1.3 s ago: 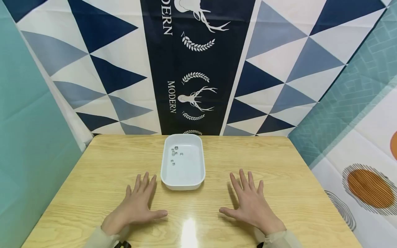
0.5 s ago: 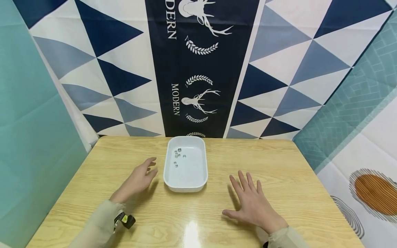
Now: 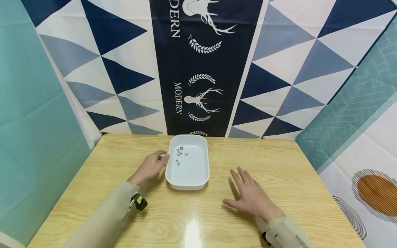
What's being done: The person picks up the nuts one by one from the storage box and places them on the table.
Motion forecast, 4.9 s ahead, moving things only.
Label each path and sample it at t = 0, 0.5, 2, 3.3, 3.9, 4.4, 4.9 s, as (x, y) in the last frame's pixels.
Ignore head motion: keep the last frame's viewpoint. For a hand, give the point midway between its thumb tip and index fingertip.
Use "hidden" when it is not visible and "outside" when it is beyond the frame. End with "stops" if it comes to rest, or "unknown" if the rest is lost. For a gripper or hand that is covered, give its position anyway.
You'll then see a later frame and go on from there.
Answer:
left hand: (174, 153) (176, 156) (175, 160) stops

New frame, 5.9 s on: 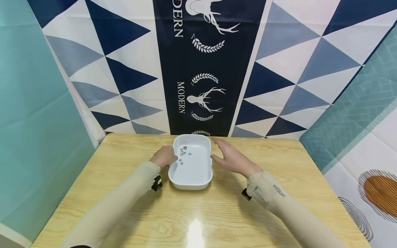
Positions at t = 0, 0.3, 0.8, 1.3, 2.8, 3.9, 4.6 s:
right hand: (218, 147) (215, 144) (213, 138) (206, 132) (197, 141) (197, 152) (197, 155)

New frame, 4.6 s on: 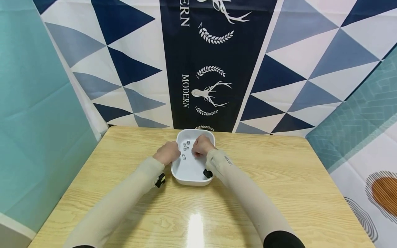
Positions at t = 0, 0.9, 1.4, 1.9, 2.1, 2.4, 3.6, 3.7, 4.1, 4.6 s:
small metal nut: hidden (193, 149) (199, 143) (209, 135) (213, 134) (220, 135) (230, 154) stops
right hand: (200, 151) (201, 149) (206, 144) (216, 135) (221, 134) (227, 134) (238, 153) stops

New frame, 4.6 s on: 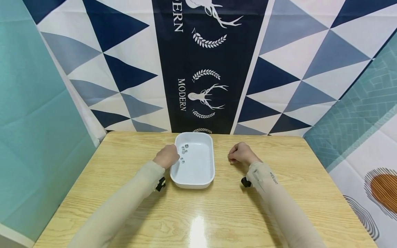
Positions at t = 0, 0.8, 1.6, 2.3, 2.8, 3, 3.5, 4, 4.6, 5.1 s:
right hand: (235, 157) (236, 157) (235, 157) (235, 157) (235, 152) (234, 149) (227, 137) (218, 128) (209, 125) (202, 133)

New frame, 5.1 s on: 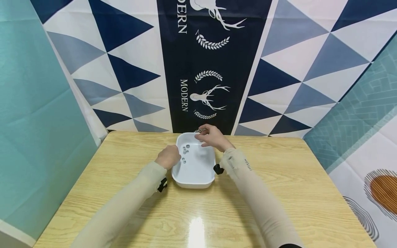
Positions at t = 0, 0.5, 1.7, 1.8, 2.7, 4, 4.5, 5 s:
small metal nut: (183, 159) (183, 159) (183, 159) (183, 159) (183, 160) hidden (186, 156) (193, 150)
right hand: (203, 133) (197, 141) (190, 157) (190, 158) (189, 160) (191, 160) (195, 156) (201, 150)

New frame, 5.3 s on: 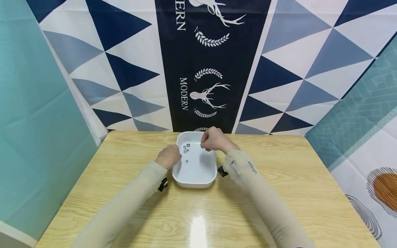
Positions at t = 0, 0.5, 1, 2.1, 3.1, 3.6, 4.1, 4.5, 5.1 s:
small metal nut: (202, 147) (216, 143) (233, 150) (235, 156) (235, 156) (235, 156) (235, 156) (235, 156) hidden
right hand: (209, 146) (224, 143) (241, 150) (243, 158) (242, 156) (242, 144) (239, 132) (232, 127) (217, 123)

